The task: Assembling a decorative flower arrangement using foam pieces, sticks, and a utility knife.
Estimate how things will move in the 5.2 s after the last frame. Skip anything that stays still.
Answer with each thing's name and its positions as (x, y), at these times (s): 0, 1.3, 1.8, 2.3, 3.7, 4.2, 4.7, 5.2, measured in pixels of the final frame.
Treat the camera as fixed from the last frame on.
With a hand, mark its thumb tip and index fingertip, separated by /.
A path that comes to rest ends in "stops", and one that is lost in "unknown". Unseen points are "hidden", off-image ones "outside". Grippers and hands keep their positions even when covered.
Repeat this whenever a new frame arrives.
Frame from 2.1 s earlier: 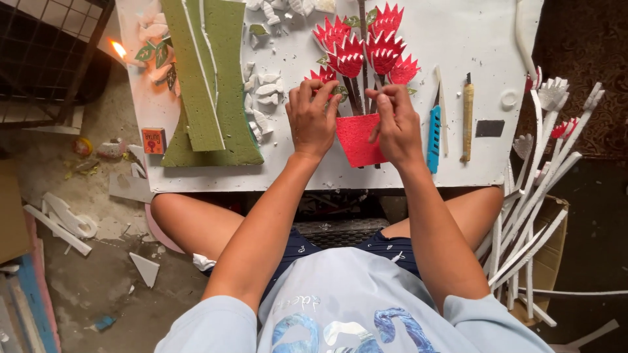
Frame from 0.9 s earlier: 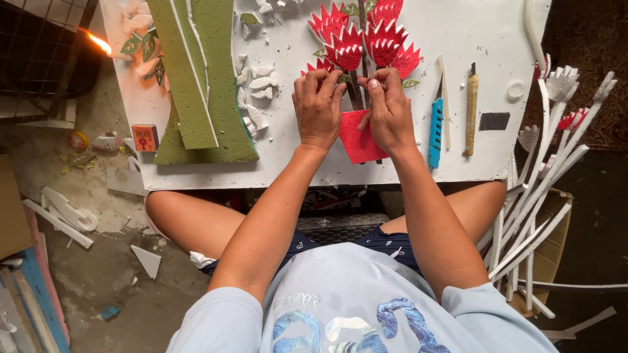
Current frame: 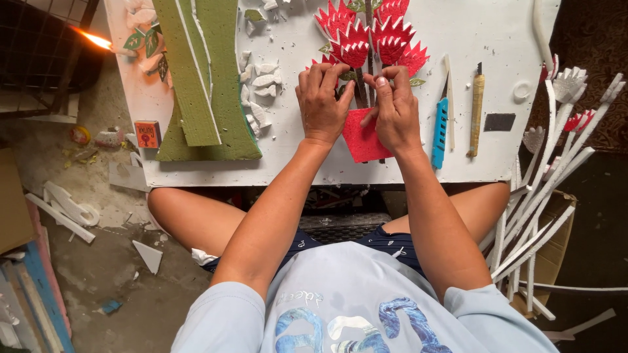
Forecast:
blue utility knife: (440, 131) (440, 131) (440, 131) (440, 131) (442, 127) (341, 167) (322, 170) (321, 171)
small green foam leaf: hidden hidden (270, 69) (303, 119) (306, 139) (304, 133) stops
short glue stick: (369, 118) hidden (333, 147) (345, 179) (395, 169) stops
left hand: (348, 84)/(346, 67) (245, 65)/(243, 50) (269, 61)/(265, 53) (309, 129)/(302, 111) (302, 143)/(305, 133) (301, 143)/(301, 126) (304, 139)/(308, 133) (307, 137)/(309, 132)
right hand: (383, 79)/(379, 80) (336, 156)/(330, 150) (336, 158)/(337, 155) (346, 186)/(347, 183) (431, 147)/(446, 140) (349, 183)/(344, 173) (327, 183)/(330, 174) (326, 184)/(329, 172)

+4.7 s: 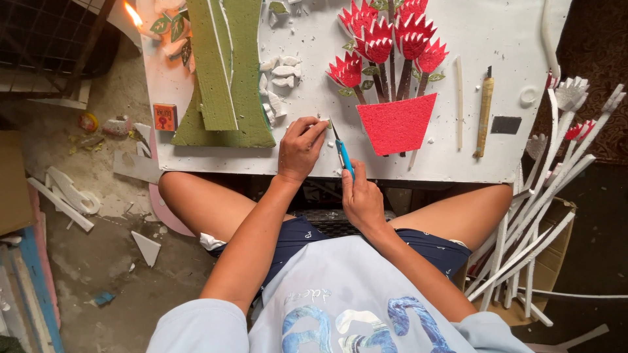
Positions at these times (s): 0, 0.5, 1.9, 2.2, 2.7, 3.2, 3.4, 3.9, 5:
blue utility knife: (344, 157) (344, 158) (361, 180) (352, 161) (342, 159) (341, 157) (339, 153) (375, 152) (405, 70)
small green foam leaf: (325, 123) (324, 122) (324, 125) (325, 124) (325, 123) (325, 123) (325, 123) (331, 127) (385, 90)
left hand: (323, 129)/(329, 124) (326, 128)/(330, 122) (321, 129)/(327, 125) (323, 129)/(327, 127) (324, 128)/(328, 128) (324, 128)/(328, 127) (323, 127)/(328, 127) (339, 131)/(332, 115) (328, 133)/(330, 128)
right hand: (346, 172)/(347, 165) (344, 173)/(347, 163) (367, 194)/(360, 187) (356, 176)/(356, 156) (347, 175)/(346, 151) (347, 175)/(349, 150) (345, 171)/(347, 144) (358, 159)/(364, 154) (390, 85)/(396, 84)

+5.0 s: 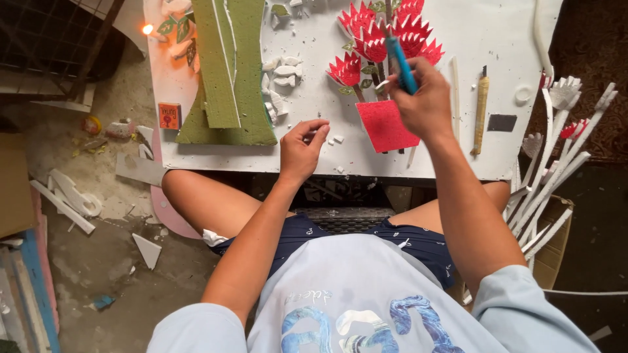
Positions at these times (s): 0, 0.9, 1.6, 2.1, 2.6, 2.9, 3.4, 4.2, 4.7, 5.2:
blue utility knife: (400, 65) (342, 152) (333, 147) (329, 138) (327, 135) (327, 133) (360, 179) (434, 149) (440, 146) (440, 146)
small green foam leaf: (382, 86) (316, 113) (316, 114) (318, 111) (319, 114) (319, 113) (318, 113) (325, 130) (329, 141) (327, 133)
short glue stick: (410, 158) (410, 158) (410, 158) (410, 158) (410, 158) (410, 158) (410, 158) (410, 158) (407, 148) (437, 152)
left hand: (327, 129)/(328, 125) (312, 122)/(313, 119) (311, 120)/(313, 118) (315, 111)/(319, 104) (312, 111)/(315, 108) (312, 109)/(314, 107) (311, 109)/(314, 106) (330, 152)/(338, 142) (336, 150)/(328, 132) (333, 140)/(322, 129)
right hand: (386, 81)/(393, 80) (344, 169)/(343, 140) (342, 166)/(336, 137) (343, 168)/(330, 137) (341, 165)/(332, 132) (340, 164)/(331, 131) (366, 194)/(363, 164) (426, 160)/(442, 140) (405, 151)/(414, 158) (432, 165)/(435, 170)

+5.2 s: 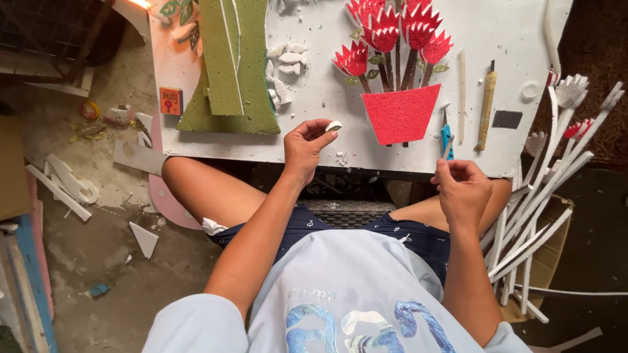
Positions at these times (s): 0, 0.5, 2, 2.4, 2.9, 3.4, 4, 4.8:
small green foam leaf: (334, 126) (333, 126) (327, 110) (327, 109) (327, 111) (328, 112) (327, 109) (314, 111)
short glue stick: (447, 149) (351, 113) (156, 19) (320, 74) (328, 99) (326, 102) (328, 100) (349, 147)
left hand: (339, 134)/(329, 122) (338, 133)/(325, 112) (324, 116)/(321, 110) (329, 115)/(326, 108) (329, 116)/(326, 108) (331, 117)/(327, 108) (329, 115)/(326, 108) (315, 116)/(311, 109)
right hand: (439, 162)/(442, 167) (353, 125)/(351, 126) (176, 27)/(181, 28) (339, 79)/(332, 68) (345, 103)/(339, 97) (343, 97)/(334, 98) (349, 103)/(339, 102) (348, 151)/(352, 157)

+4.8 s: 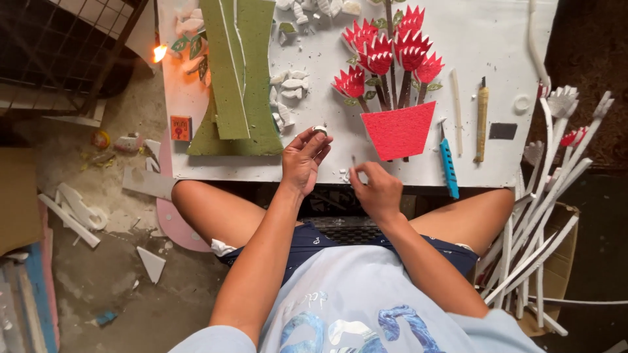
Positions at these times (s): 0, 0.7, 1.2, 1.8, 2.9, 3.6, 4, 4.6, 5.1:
small green foam leaf: (320, 130) (369, 130) (402, 79) (399, 75) stops
short glue stick: (354, 164) hidden hidden (337, 144) stops
left hand: (321, 135)/(317, 129) (372, 137)/(367, 132) (374, 104)/(372, 103) (385, 94)/(377, 91) (386, 92)/(384, 92) stops
right hand: (354, 168)/(357, 174) (373, 139)/(375, 127) (411, 78)/(407, 73) (407, 78)/(402, 70) (406, 76)/(400, 69) (404, 75)/(401, 68) (403, 81)/(402, 69) stops

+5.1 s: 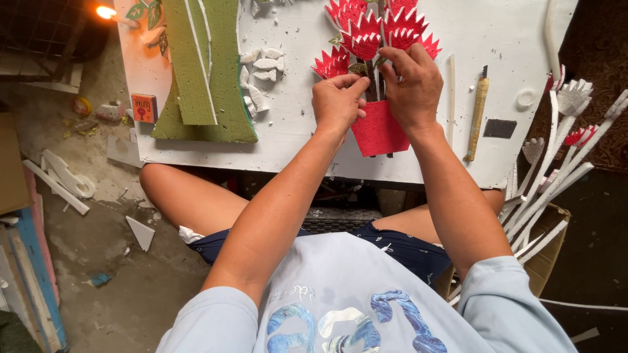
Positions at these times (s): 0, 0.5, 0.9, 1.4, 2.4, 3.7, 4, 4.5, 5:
small green foam leaf: (380, 61) (380, 59) (377, 60) (378, 60) (377, 60) (369, 63) stops
left hand: (366, 81)/(363, 82) (367, 81)/(366, 84) (366, 81)/(366, 80) (367, 82)/(367, 81) (368, 81)/(368, 82) (351, 84)/(350, 82) (350, 85)/(350, 79) stops
right hand: (383, 64)/(383, 53) (389, 67)/(387, 45) (385, 60)/(380, 53) (385, 65)/(380, 46) (384, 65)/(382, 48) (378, 85)/(381, 56) (375, 84)/(376, 65) (378, 91)/(377, 67) (379, 91)/(377, 69)

